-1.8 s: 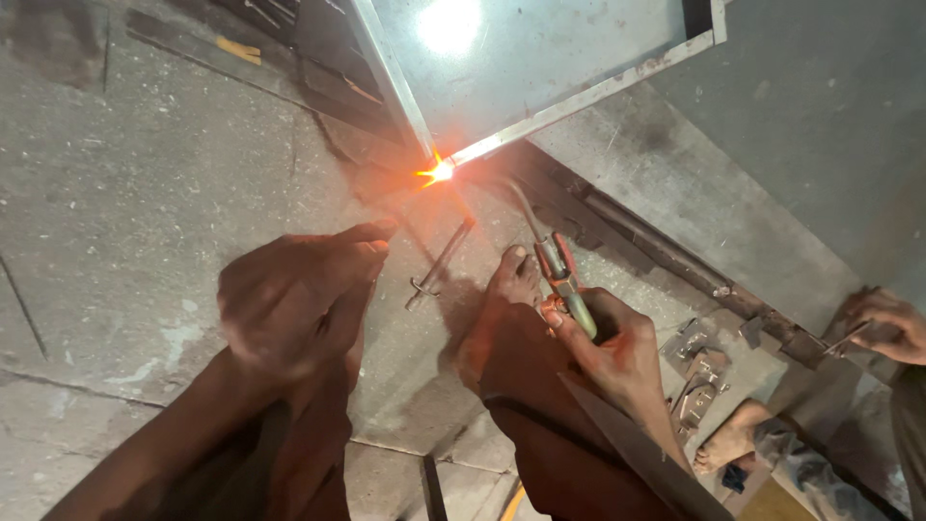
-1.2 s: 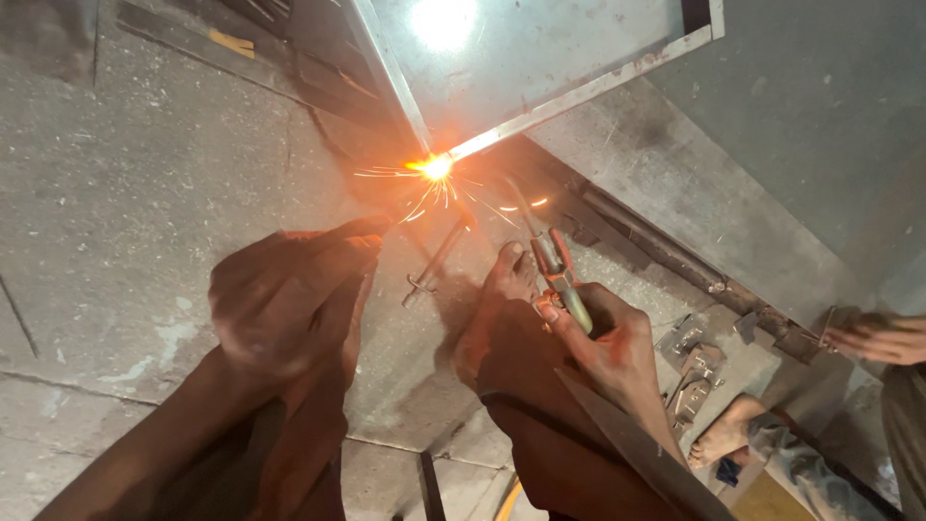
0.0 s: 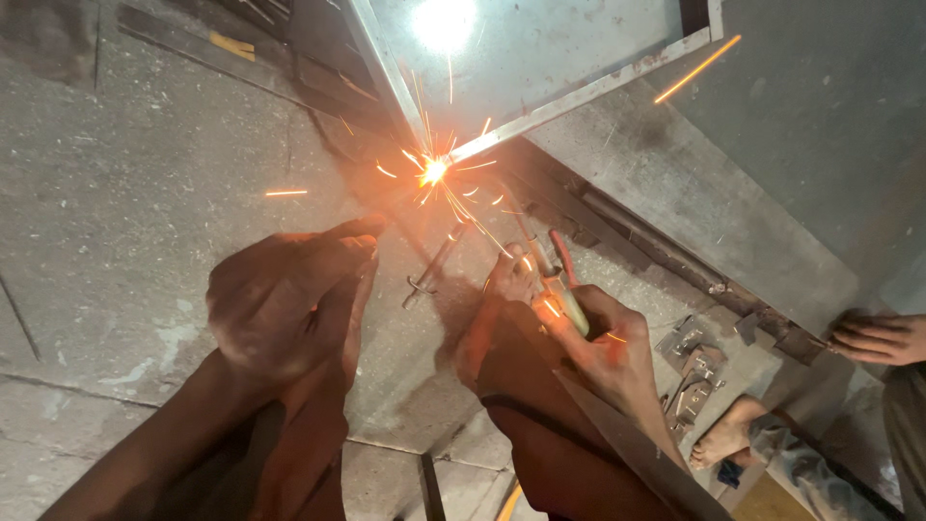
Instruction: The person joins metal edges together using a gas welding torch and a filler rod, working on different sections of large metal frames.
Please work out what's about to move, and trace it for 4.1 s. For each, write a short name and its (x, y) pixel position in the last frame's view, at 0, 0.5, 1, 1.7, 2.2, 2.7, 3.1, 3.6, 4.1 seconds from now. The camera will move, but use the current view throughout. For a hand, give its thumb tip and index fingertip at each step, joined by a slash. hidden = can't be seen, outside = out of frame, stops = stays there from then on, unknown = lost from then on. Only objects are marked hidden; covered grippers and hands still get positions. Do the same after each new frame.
gas welding torch: (550, 278) (553, 281) (549, 282) (576, 288) (597, 294) (561, 307) (550, 310) stops
thin filler rod: (388, 214) (387, 219) (386, 212) (359, 213) (356, 210) (369, 217) (386, 233) stops
left hand: (359, 253)/(356, 248) (349, 251)/(350, 245) (357, 252)/(352, 248) (359, 258)/(337, 241) (297, 240)/(301, 225) (326, 258)/(329, 250) (352, 268)/(358, 259) stops
right hand: (546, 314)/(553, 301) (548, 315)/(552, 303) (545, 315)/(553, 312) (558, 337)/(569, 315) (585, 331)/(596, 312) (549, 329)/(560, 308) (537, 331)/(547, 314) (534, 330)/(542, 317) (538, 328)/(546, 310)

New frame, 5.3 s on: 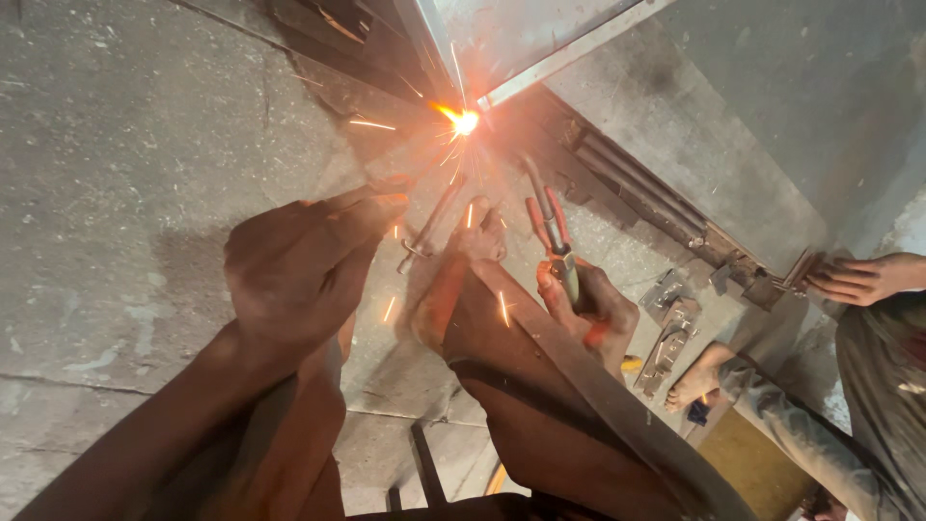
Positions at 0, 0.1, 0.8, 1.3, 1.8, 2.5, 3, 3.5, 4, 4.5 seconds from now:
thin filler rod: (420, 174) (417, 176) (408, 178) (404, 180) (405, 174) (403, 182) stops
left hand: (382, 221)/(390, 207) (383, 221)/(391, 209) (369, 222)/(374, 209) (364, 224)/(373, 213) (366, 224)/(372, 212) (362, 227)/(375, 215) (364, 229)/(373, 213) (362, 226)/(377, 215) (367, 225)/(380, 213) (371, 226)/(381, 214)

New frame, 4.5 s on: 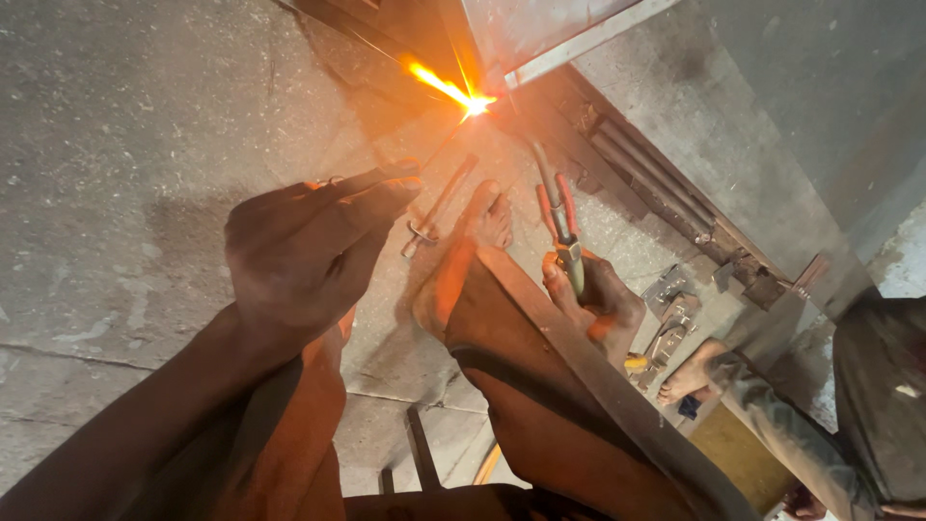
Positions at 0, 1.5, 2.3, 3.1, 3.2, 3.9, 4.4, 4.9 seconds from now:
gas welding torch: (569, 246) (711, 240) (761, 263) (610, 199) (618, 186) (619, 194) (557, 201) (558, 204)
rectangular sheet-metal tray frame: (535, 26) (535, 26) outside hidden hidden hidden hidden hidden
small dark square metal plate: hidden outside (520, 15) hidden hidden hidden hidden hidden
left hand: (388, 200)/(400, 188) outside outside outside outside outside outside outside
right hand: (552, 266)/(563, 251) (679, 267)/(685, 258) (727, 283)/(723, 286) (593, 245)/(606, 217) (593, 233)/(603, 207) (602, 245)/(617, 210) (556, 241)/(566, 214) (549, 249)/(559, 219)

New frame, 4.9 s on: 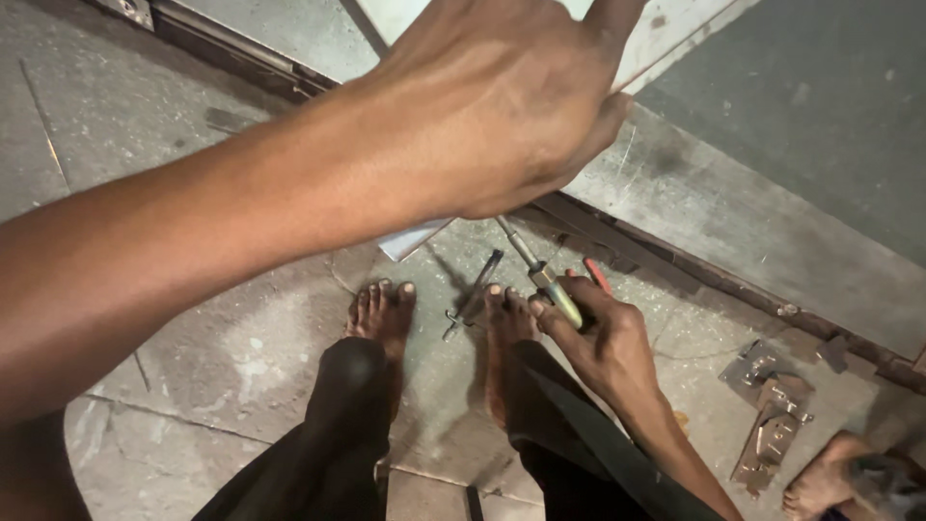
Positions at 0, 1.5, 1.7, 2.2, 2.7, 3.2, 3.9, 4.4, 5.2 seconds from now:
rectangular sheet-metal tray frame: (417, 237) (414, 242) (419, 246) (419, 258) (419, 252) (422, 247) (417, 241) (421, 203) (442, 197)
left hand: (593, 85)/outside (610, 96)/(606, 73) (610, 92)/(613, 76) (585, 95)/(623, 73) (599, 101)/(588, 107) (606, 99)/(594, 103) (623, 103)/(602, 77) (615, 85)/(615, 2) (599, 86)/outside

